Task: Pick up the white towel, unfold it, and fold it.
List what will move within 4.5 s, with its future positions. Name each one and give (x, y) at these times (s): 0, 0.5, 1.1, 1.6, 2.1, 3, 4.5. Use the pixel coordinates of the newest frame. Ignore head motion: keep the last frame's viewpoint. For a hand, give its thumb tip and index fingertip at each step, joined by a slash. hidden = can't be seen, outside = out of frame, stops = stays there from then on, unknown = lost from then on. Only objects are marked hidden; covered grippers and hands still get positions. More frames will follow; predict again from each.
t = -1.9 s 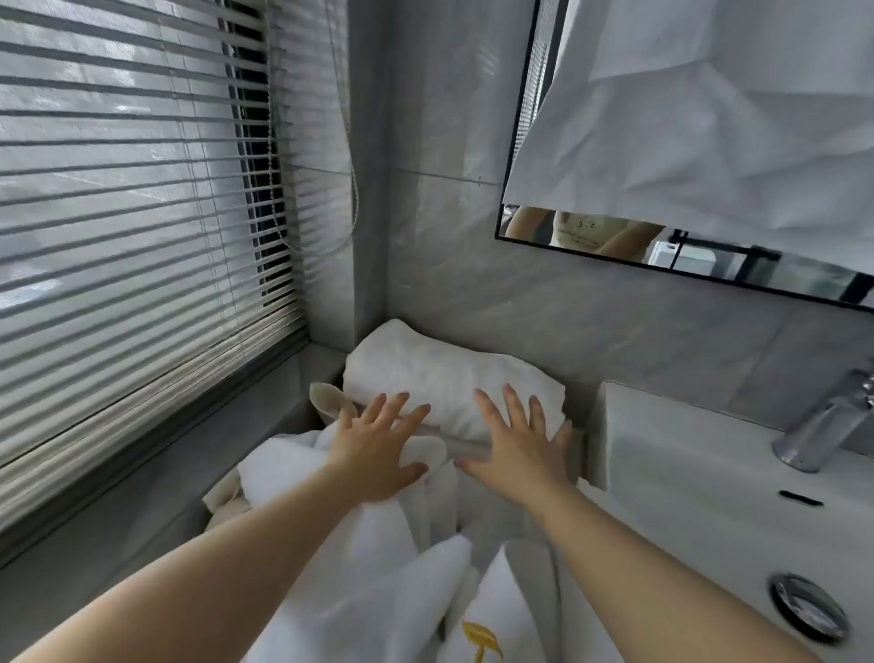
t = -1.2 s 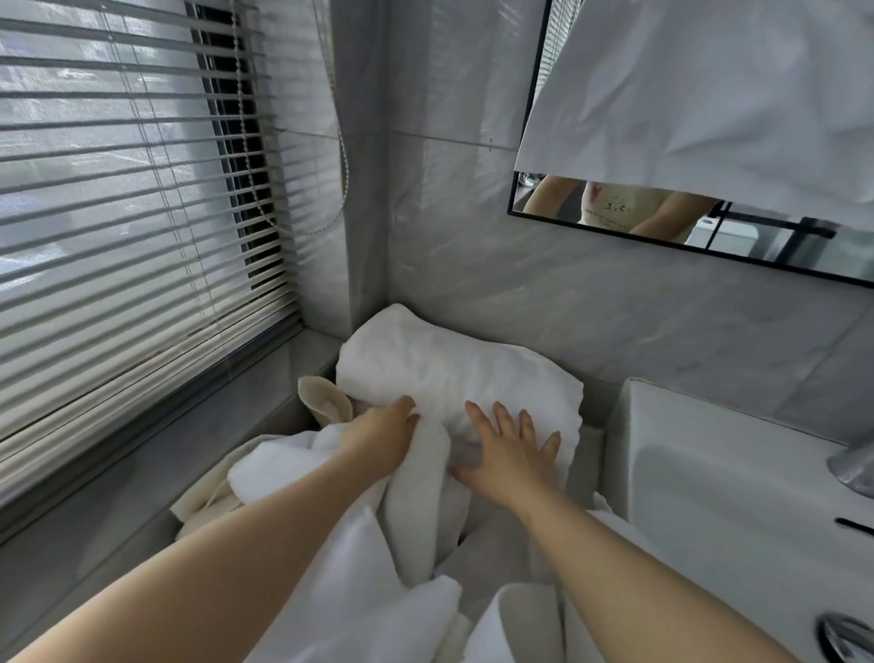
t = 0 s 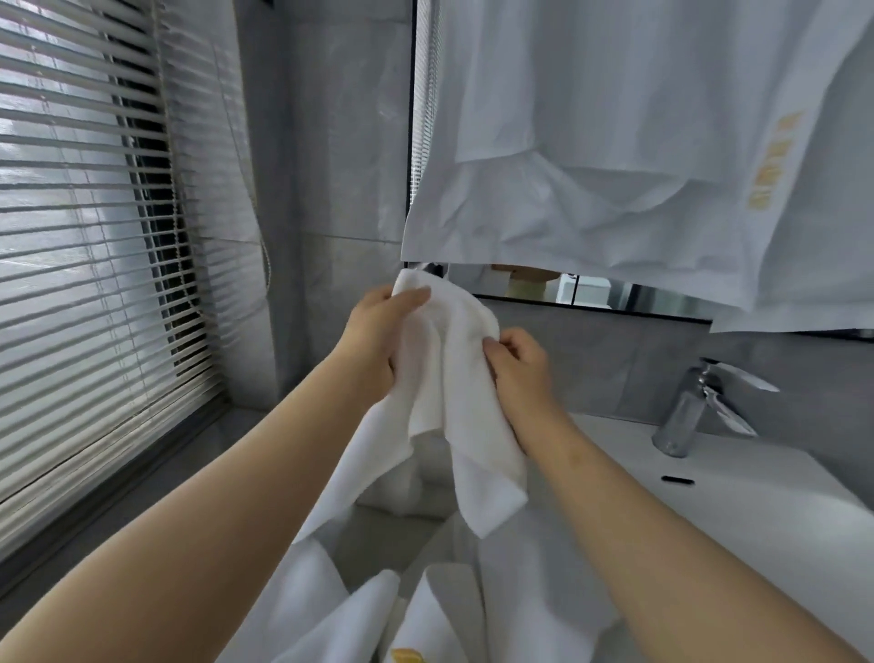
white hand towel: (444, 403) (727, 485) outside outside outside outside outside
left hand: (426, 294)/(421, 297) (692, 349)/(689, 348) outside outside outside outside outside
right hand: (485, 336)/(483, 355) (797, 376)/(815, 408) outside outside outside outside outside

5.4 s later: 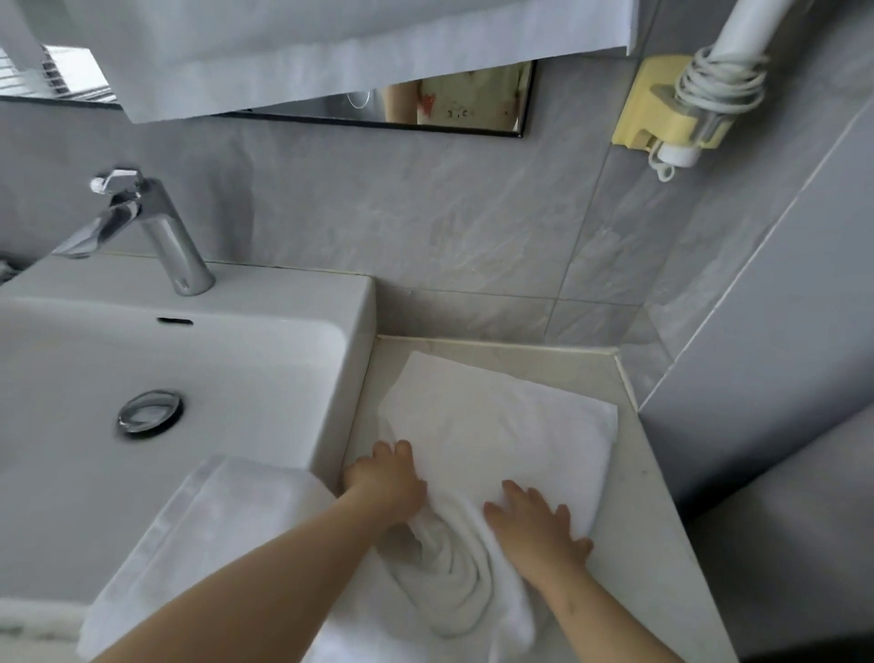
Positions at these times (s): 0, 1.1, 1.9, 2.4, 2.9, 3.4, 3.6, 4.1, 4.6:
white hand towel: (444, 526) (464, 532) (461, 571) (446, 592) (424, 596) (450, 618) (467, 640) (474, 629) (480, 625)
left hand: (420, 474)/(398, 451) (405, 521)/(410, 521) (384, 528)/(398, 556) (400, 616)/(402, 646) (371, 608)/(365, 612) (378, 610)/(369, 606) (332, 610)/(338, 601) (434, 634)/(440, 569) (447, 576)/(437, 547)
right hand: (491, 501)/(505, 477) (579, 532)/(579, 532) (531, 576)/(515, 572) (480, 657)/(468, 638) (437, 638)/(432, 626) (507, 656)/(509, 650) outside outside/(596, 647) outside

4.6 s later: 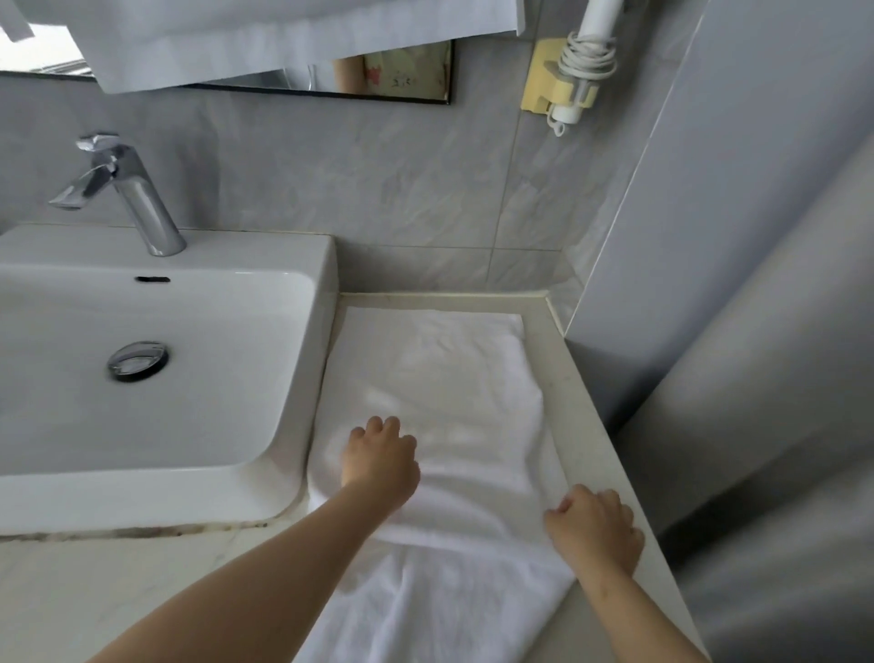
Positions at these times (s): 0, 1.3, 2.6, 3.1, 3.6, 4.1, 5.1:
white hand towel: (444, 485) (439, 444) (438, 465) (440, 431) (437, 424) (429, 421) (440, 438)
left hand: (415, 453)/(406, 439) (413, 420)/(409, 378) (393, 532)/(392, 525) (412, 541)/(394, 438) (337, 477)/(341, 473) (385, 423)/(362, 445) (319, 481)/(319, 497)
right hand: (558, 507)/(560, 505) (469, 421)/(482, 392) (410, 549)/(431, 559) (483, 479)/(481, 474) (452, 514)/(454, 484) (524, 403)/(518, 418) (602, 485)/(593, 479)

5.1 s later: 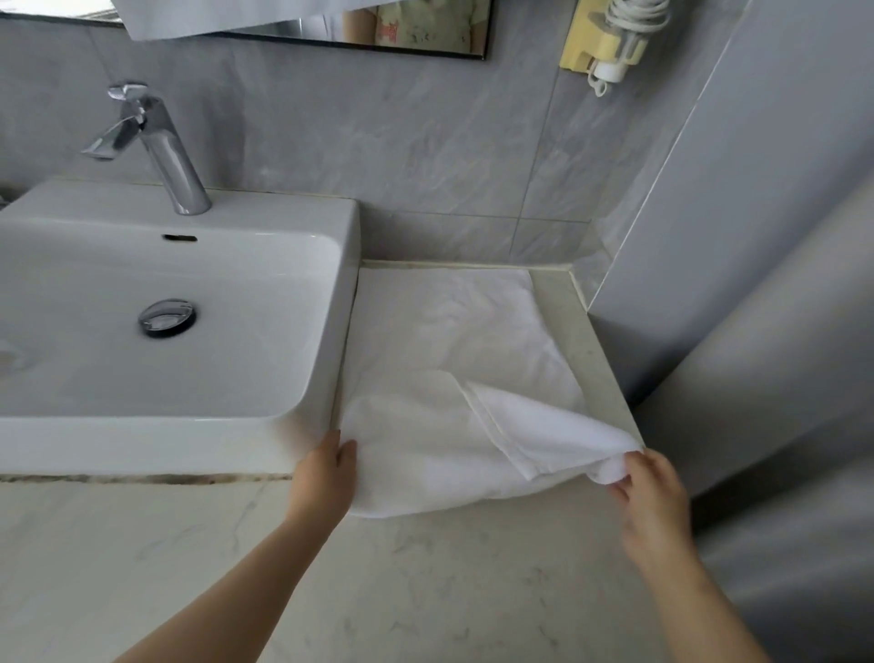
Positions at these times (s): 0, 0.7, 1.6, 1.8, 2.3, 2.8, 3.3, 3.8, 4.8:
white hand towel: (464, 403) (466, 437) (497, 437) (494, 414) (489, 393) (485, 394) (485, 359) (490, 280) (533, 309)
left hand: (345, 439)/(344, 454) (368, 452)/(348, 442) (390, 337)/(389, 348) (391, 301)/(392, 313) (393, 276)/(393, 287) (405, 289)/(402, 296) (399, 243)/(397, 251) (356, 136)/(358, 158) (375, 127)/(379, 124)
right hand: (625, 455)/(617, 449) (561, 480)/(552, 462) (616, 366)/(606, 369) (610, 327)/(601, 331) (575, 289)/(573, 295) (555, 305)/(555, 305) (573, 268)/(575, 267) (641, 190)/(645, 185) (754, 184)/(714, 182)

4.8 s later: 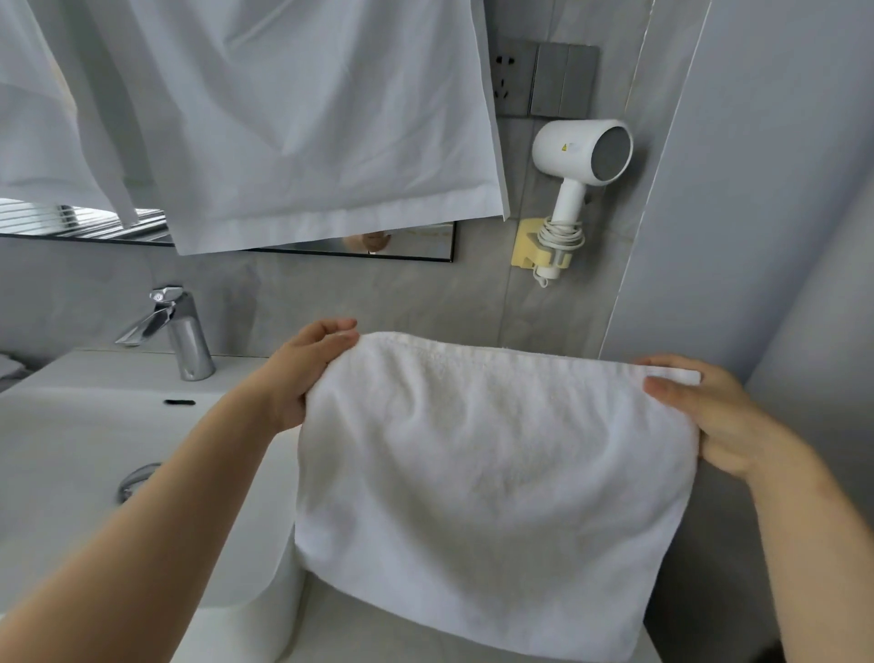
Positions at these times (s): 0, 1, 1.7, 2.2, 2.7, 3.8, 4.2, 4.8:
white hand towel: (492, 485) (469, 508) (466, 517) (460, 520) (462, 526) (473, 597) (476, 603) (479, 532)
left hand: (358, 331)/(362, 328) (366, 402)/(366, 401) (441, 552)/(431, 517) (388, 573)/(369, 522) (403, 593)/(409, 547) (348, 635)/(360, 661) (359, 578)/(382, 581) (384, 463)/(381, 453)
right hand: (643, 390)/(626, 374) (571, 418)/(564, 419) (463, 546)/(464, 512) (531, 588)/(558, 565) (492, 651)/(511, 632) outside outside (584, 510)/(583, 505)

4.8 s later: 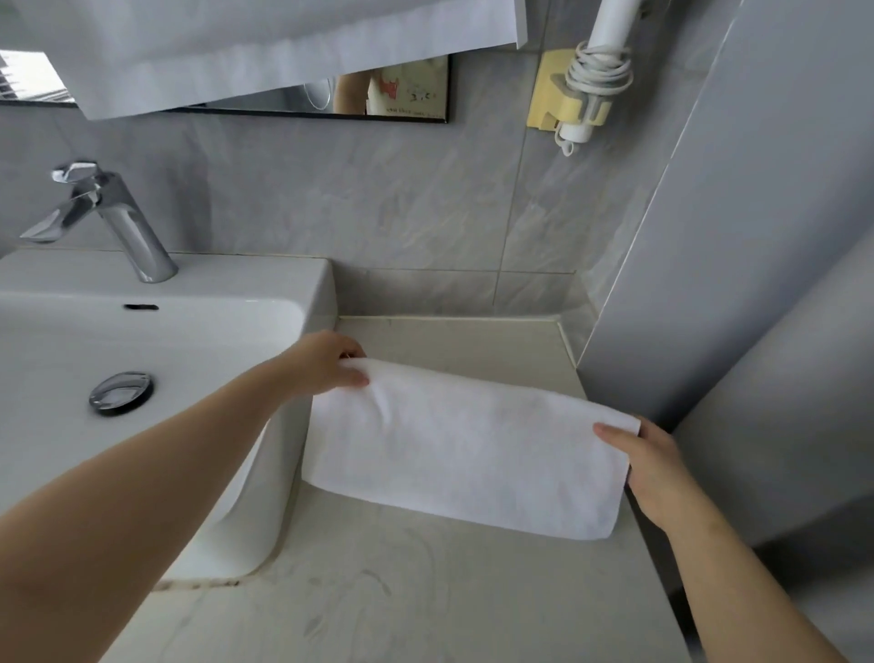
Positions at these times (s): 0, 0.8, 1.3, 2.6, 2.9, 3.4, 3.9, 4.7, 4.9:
white hand towel: (471, 448) (464, 450) (465, 443) (464, 445) (463, 445) (456, 433) (443, 369) (444, 349) (449, 351)
left hand: (366, 376)/(364, 364) (358, 379)/(359, 379) (361, 374)/(359, 374) (388, 421)/(362, 389) (380, 424)/(357, 399) (430, 458)/(408, 419) (422, 387)/(402, 361) (415, 371)/(401, 347) (415, 370)/(402, 340)
right hand: (592, 428)/(591, 422) (569, 408)/(567, 417) (574, 391)/(578, 392) (559, 442)/(595, 426) (559, 454)/(596, 445) (497, 469)/(517, 436) (481, 389)/(495, 364) (477, 374)/(486, 348) (460, 380)/(469, 346)

